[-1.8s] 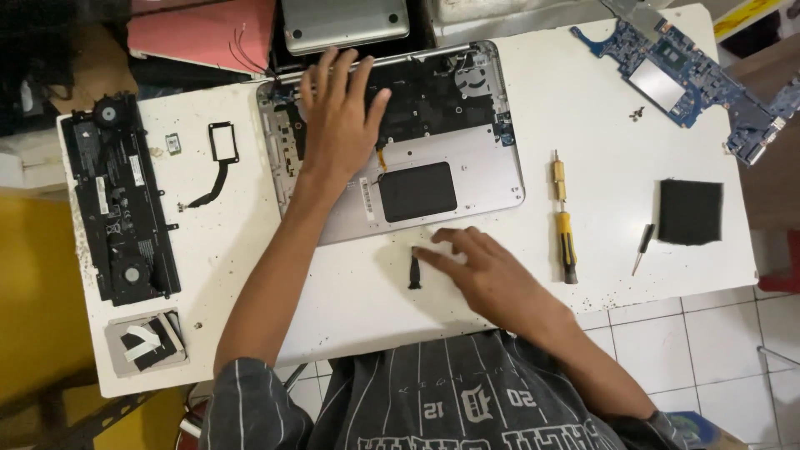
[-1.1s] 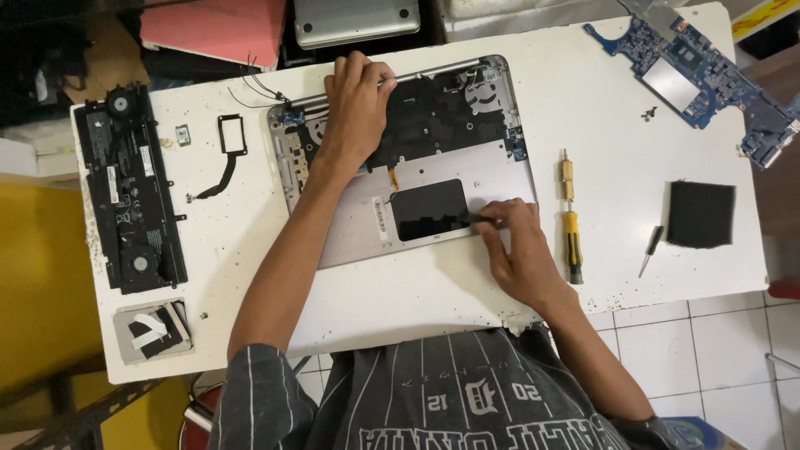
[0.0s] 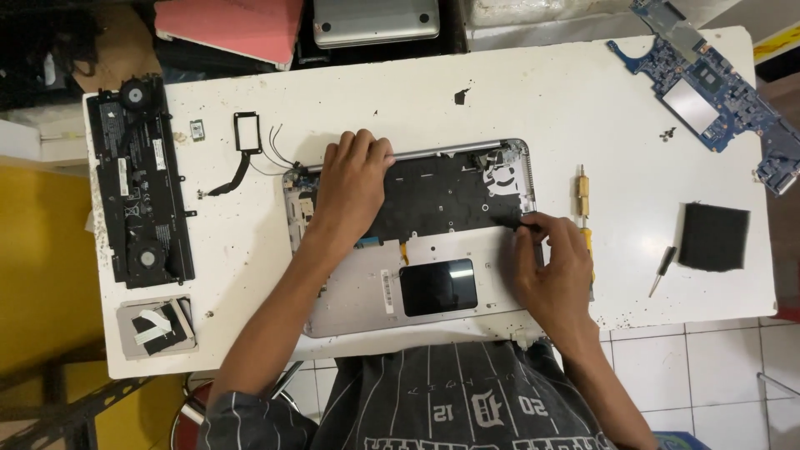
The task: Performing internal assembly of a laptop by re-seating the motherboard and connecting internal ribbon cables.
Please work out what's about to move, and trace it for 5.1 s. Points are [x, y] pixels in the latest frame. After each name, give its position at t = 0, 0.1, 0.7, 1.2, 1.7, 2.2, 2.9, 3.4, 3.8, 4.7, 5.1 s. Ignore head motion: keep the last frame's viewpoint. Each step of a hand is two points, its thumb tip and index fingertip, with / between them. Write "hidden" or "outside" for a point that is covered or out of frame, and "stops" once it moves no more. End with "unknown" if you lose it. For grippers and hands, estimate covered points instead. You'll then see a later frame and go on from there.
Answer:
small black brush: [516, 224] [510, 222] [511, 186] [510, 198] [535, 200] [551, 162] [523, 178] [530, 169] [549, 140] [527, 161] [546, 137]
left hand: [392, 161]/[384, 161] [391, 166]/[386, 165] [421, 183]/[425, 165] [494, 179]/[493, 176] [485, 170]/[497, 162] [482, 169]/[494, 163] [478, 167]/[491, 163] [480, 167]/[496, 161] stops
right hand: [528, 231]/[526, 222] [507, 230]/[508, 219] [519, 188]/[518, 176] [522, 207]/[521, 197] [537, 197]/[538, 187] [538, 166]/[539, 160] [523, 186]/[521, 175] [521, 176]/[525, 173] [532, 158]/[532, 151] [516, 169]/[515, 166] [541, 148]/[537, 142]

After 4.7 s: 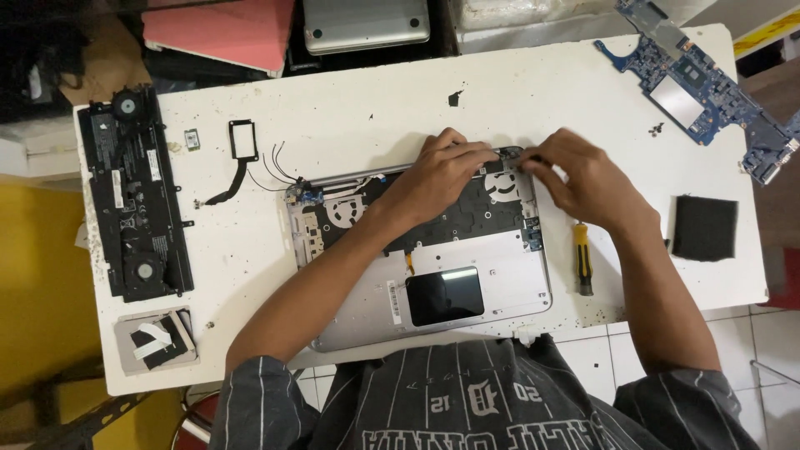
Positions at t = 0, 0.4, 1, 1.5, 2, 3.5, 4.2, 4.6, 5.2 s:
small black brush: [525, 160] [543, 136] [533, 156] [532, 152] [538, 146] [538, 143] [540, 145] [537, 147] [545, 123]
right hand: [516, 168]/[515, 164] [540, 146]/[536, 140] [523, 160]/[521, 156] [528, 152]/[529, 145] [530, 145]/[534, 142] [532, 141]/[530, 134] [535, 146]/[535, 138] [529, 152]/[528, 143] [537, 127]/[538, 117]

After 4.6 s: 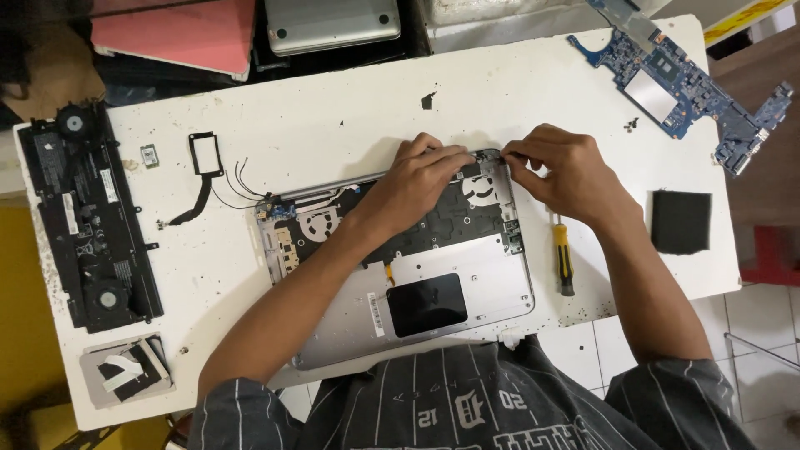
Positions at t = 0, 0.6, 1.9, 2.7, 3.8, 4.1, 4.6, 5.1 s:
small black brush: [510, 155] [517, 130] [511, 169] [503, 160] [488, 168] [486, 167] [498, 172] [514, 157]
right hand: [502, 161]/[501, 151] [510, 135]/[510, 124] [521, 176]/[523, 166] [501, 162]/[502, 154] [485, 170]/[487, 169] [481, 174]/[482, 171] [494, 179]/[495, 174] [505, 160]/[506, 152]

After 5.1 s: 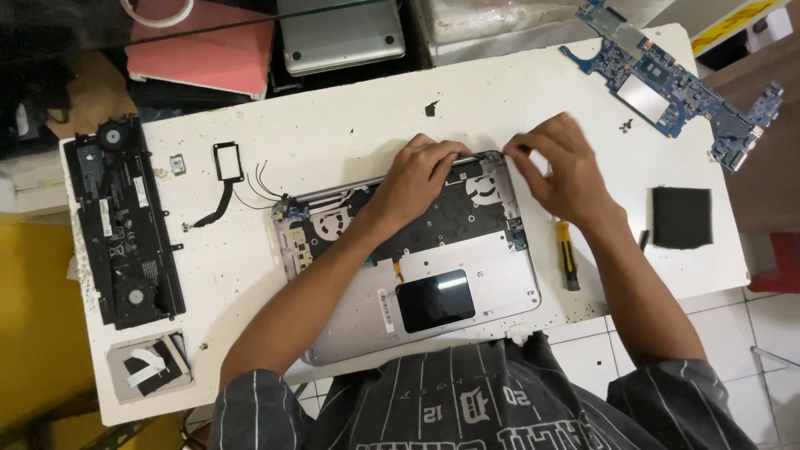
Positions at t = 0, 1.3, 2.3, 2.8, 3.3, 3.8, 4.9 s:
small black brush: [512, 150] [483, 161] [486, 166] [486, 177] [490, 172] [469, 174] [498, 186]
right hand: [504, 153]/[505, 147] [481, 167]/[483, 163] [478, 173]/[486, 175] [476, 182]/[482, 181] [480, 176]/[477, 174] [468, 176]/[467, 175] [497, 191]/[499, 184]

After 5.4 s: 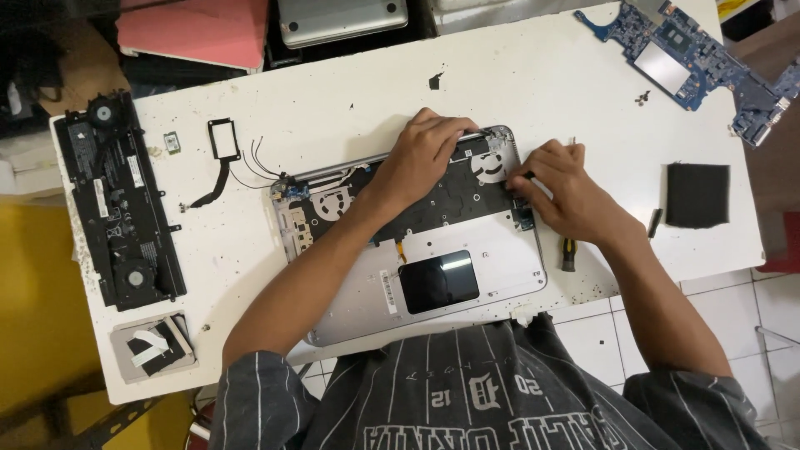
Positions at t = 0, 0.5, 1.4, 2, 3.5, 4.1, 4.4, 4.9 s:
small black brush: [519, 181] [518, 199] [528, 168] [561, 216] [541, 218] [532, 226] [536, 215] [565, 208]
small blue circuit board: [524, 216] [524, 216] [524, 216] [524, 216] [526, 215] [496, 218] stops
left hand: [460, 132]/[478, 129] [460, 133]/[477, 133] [459, 133]/[477, 130] [521, 222]/[519, 194] [526, 231]/[526, 201] [497, 230]/[497, 200] [497, 232]/[496, 202] [494, 232]/[489, 205]
right hand: [508, 183]/[513, 188] [509, 199]/[516, 200] [530, 168]/[528, 172] [553, 213]/[557, 221] [542, 217]/[538, 214] [528, 225]/[531, 222] [536, 217]/[538, 210] [562, 201]/[568, 205]

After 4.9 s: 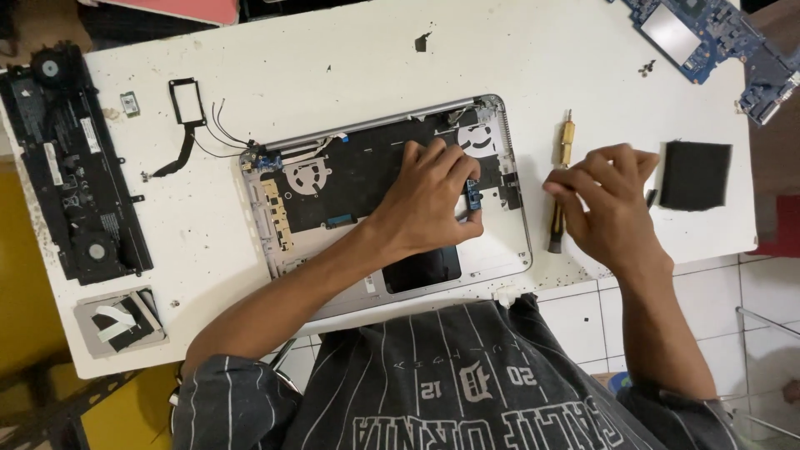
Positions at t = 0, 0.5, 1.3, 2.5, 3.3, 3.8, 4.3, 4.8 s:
small black brush: [550, 188] [503, 252] [468, 261] [490, 240] [506, 230] [515, 179] [508, 170] [504, 191]
left hand: [475, 212]/[469, 183] [472, 207]/[469, 179] [471, 209]/[476, 165] [472, 198]/[468, 186] [484, 204]/[482, 187] [490, 211]/[492, 180] stops
right hand: [547, 180]/[553, 184] [489, 276]/[500, 272] [459, 279]/[463, 267] [494, 264]/[487, 237] [506, 244]/[509, 233] [522, 183]/[522, 174] [511, 161]/[517, 157] [501, 204]/[505, 208]

